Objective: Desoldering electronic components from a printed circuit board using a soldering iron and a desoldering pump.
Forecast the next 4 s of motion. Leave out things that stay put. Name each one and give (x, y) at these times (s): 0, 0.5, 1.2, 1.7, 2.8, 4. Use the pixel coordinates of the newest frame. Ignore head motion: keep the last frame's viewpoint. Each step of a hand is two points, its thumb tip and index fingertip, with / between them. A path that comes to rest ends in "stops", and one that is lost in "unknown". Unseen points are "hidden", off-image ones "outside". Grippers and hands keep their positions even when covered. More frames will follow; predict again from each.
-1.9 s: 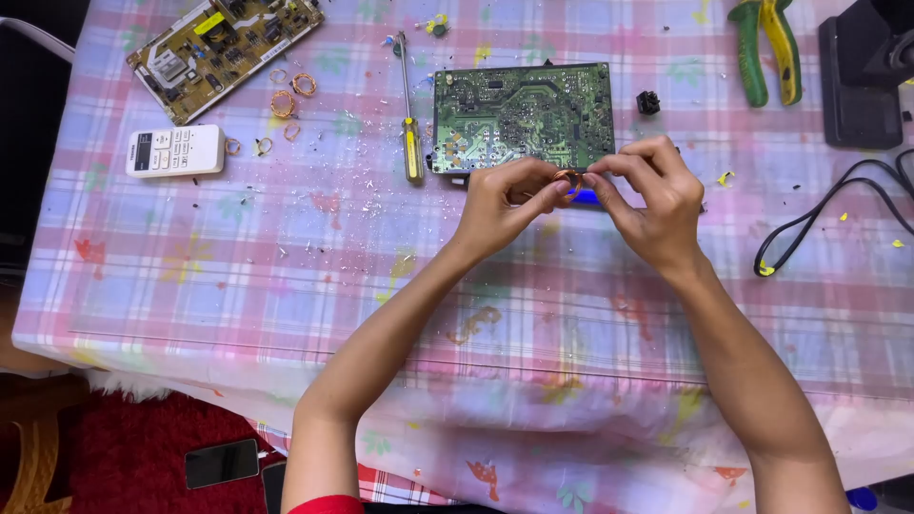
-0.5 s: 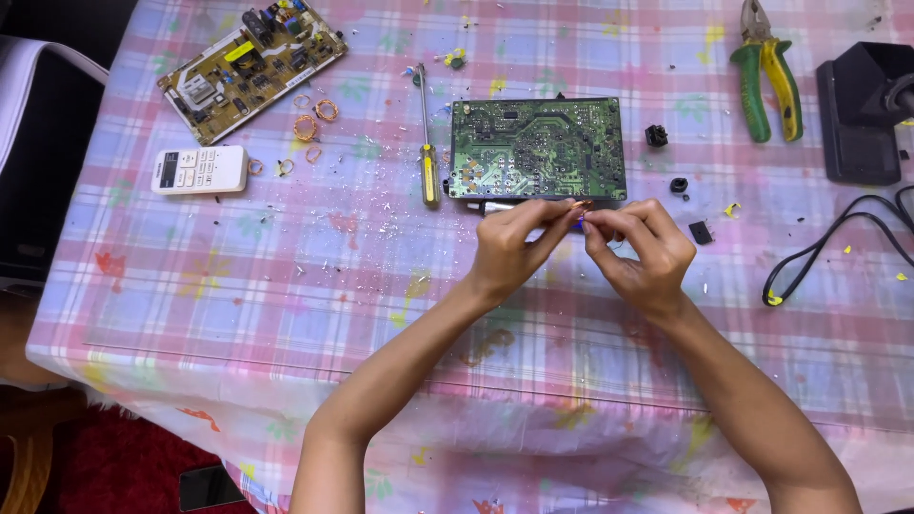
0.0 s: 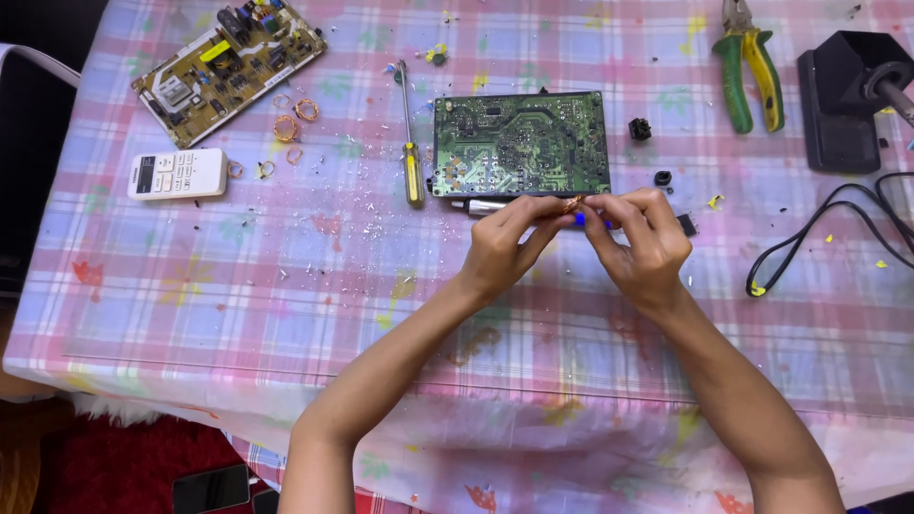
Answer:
left hand: (567, 214)/(571, 207) (578, 224)/(576, 228) (569, 218)/(559, 213) (570, 215)/(577, 193) (562, 200)/(565, 186) (550, 188)/(547, 172)
right hand: (588, 198)/(590, 196) (585, 212)/(586, 208) (585, 199)/(589, 192) (587, 196)/(586, 182) (592, 193)/(589, 192) (570, 219)/(569, 216)

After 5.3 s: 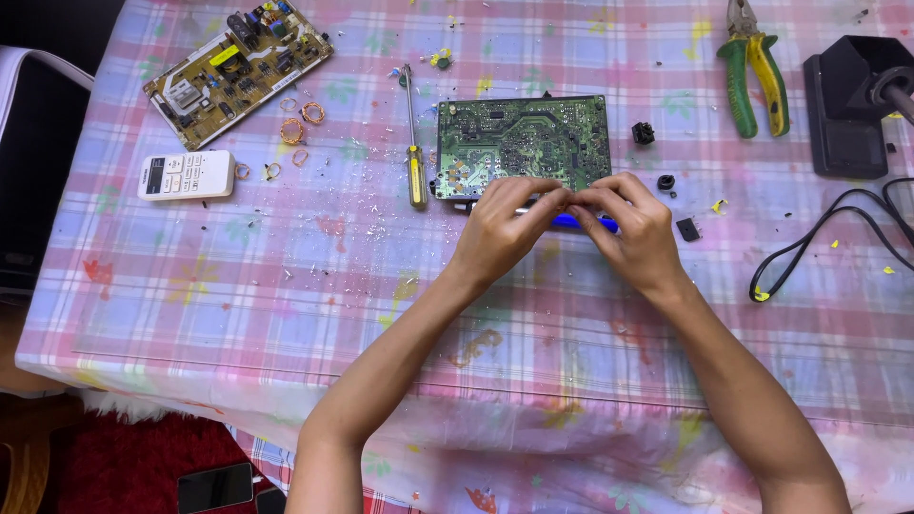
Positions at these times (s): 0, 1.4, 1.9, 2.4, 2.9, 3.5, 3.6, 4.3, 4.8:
left hand: (562, 202)/(567, 193) (555, 218)/(552, 191) (546, 214)/(544, 189) (554, 216)/(555, 195) (546, 206)/(545, 187) (557, 208)/(563, 196) (566, 216)/(574, 206) (551, 203)/(556, 182) (575, 226)/(568, 186)
right hand: (575, 201)/(572, 197) (617, 173)/(610, 171) (613, 179)/(605, 171) (577, 196)/(575, 195) (629, 168)/(617, 168) (627, 169)/(628, 155) (596, 187)/(600, 171) (577, 205)/(578, 197) (588, 193)/(587, 190)

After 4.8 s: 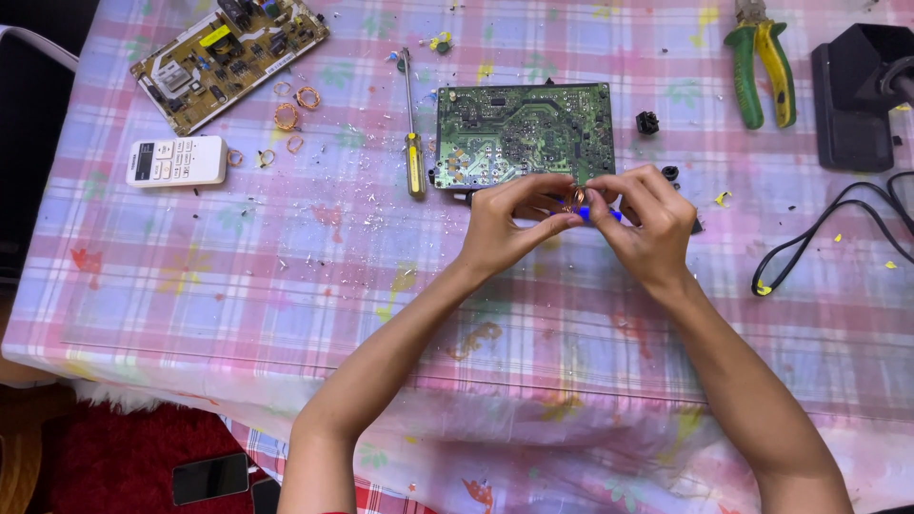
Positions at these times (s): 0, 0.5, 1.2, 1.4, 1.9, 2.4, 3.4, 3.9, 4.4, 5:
copper wire coil: (578, 197) (575, 204) (574, 211) (572, 210) (578, 206) (566, 212) (559, 201) (562, 202) (574, 194) (561, 200)
left hand: (579, 218)/(573, 177) (568, 203)/(573, 189) (575, 205)/(580, 192) (569, 205)/(578, 190) (570, 208)/(579, 187) (564, 202)/(574, 190) (551, 193)/(563, 189) (559, 196)/(566, 186) (568, 197)/(569, 170) (554, 190)/(565, 183)

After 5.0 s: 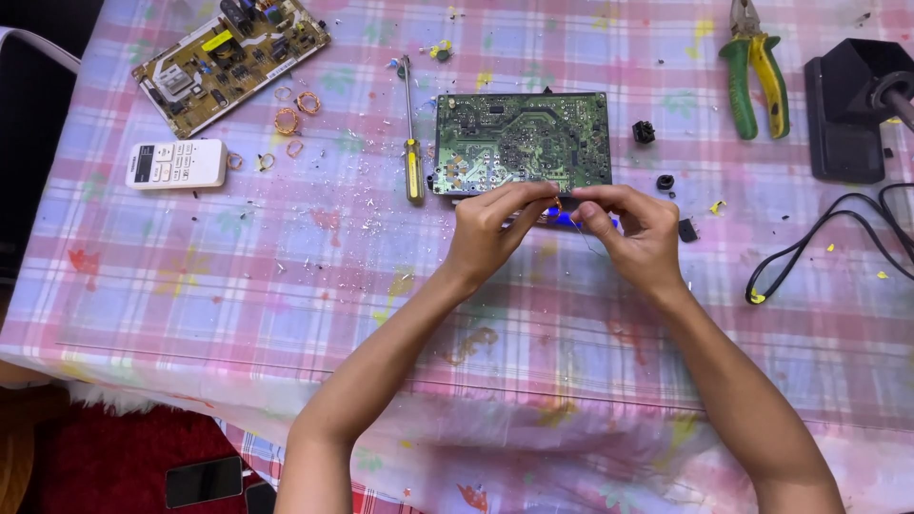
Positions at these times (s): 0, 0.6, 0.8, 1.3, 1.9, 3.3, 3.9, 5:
copper wire coil: (557, 207) (551, 237) (552, 246) (554, 211) (557, 215) (618, 186) (646, 174) (563, 207)
left hand: (550, 197)/(561, 191) (557, 219)/(561, 217) (559, 233)/(565, 226) (550, 201)/(560, 188) (559, 208)/(564, 195) (565, 211)/(572, 187) (592, 296)/(586, 286) (552, 201)/(557, 191)
right hand: (576, 203)/(571, 195) (571, 222)/(573, 220) (575, 228)/(577, 233) (587, 207)/(586, 203) (591, 203)/(590, 201) (627, 174)/(638, 157) (649, 156)/(664, 145) (659, 168)/(642, 188)

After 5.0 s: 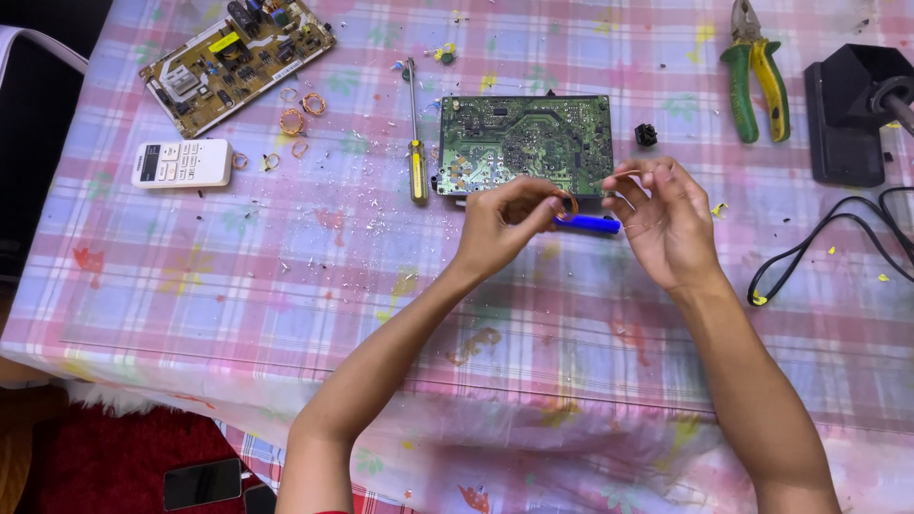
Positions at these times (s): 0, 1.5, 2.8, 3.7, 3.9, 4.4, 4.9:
copper wire coil: (567, 207) (532, 257) (558, 240) (551, 231) (552, 228) (560, 210) (542, 197)
left hand: (557, 201)/(561, 191) (558, 207)/(563, 210) (564, 214)/(555, 143) (566, 214)/(541, 143) (559, 205)/(540, 141) (557, 203)/(534, 144) (525, 177)/(517, 169)
right hand: (663, 169)/(646, 189) (613, 198)/(596, 226) (579, 207)/(580, 202) (548, 223)/(552, 195) (556, 218)/(551, 201) (568, 211)/(565, 203) (559, 207)/(554, 208)

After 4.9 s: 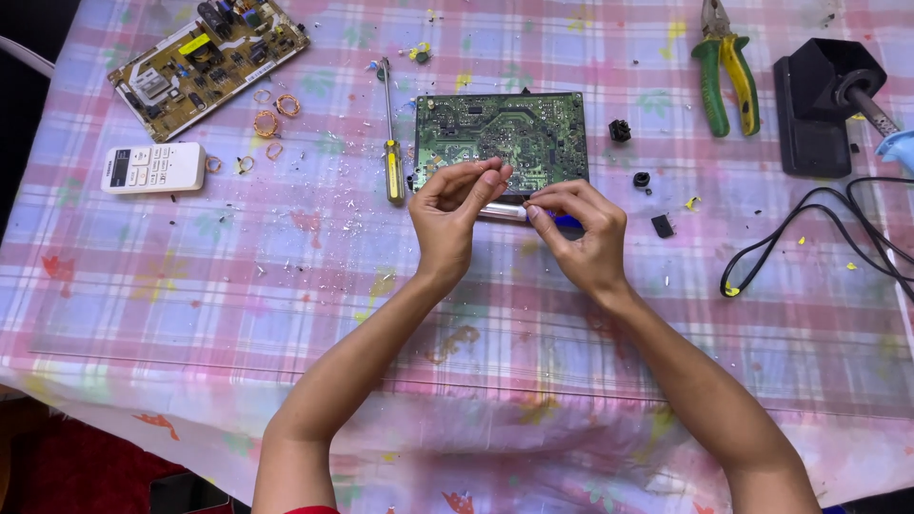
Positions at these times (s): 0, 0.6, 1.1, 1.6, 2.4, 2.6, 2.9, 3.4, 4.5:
copper wire coil: (514, 194) (524, 188) (524, 186) (529, 182) (545, 181) (566, 189) (559, 190) (547, 193) (535, 179)
left hand: (496, 175)/(489, 167) (498, 175)/(483, 177) (495, 175)/(454, 167) (491, 174)/(457, 166) (510, 178)/(472, 167) (531, 196)/(490, 136) (553, 212)/(552, 195) (536, 193)/(533, 183) (500, 163)/(499, 155)
right hand: (531, 204)/(527, 205) (547, 197)/(542, 198) (548, 192)/(544, 192) (554, 190)/(552, 191) (577, 183)/(572, 188) (585, 181)/(580, 183) (548, 209)/(545, 210) (562, 198)/(560, 198) (570, 187)/(567, 190)

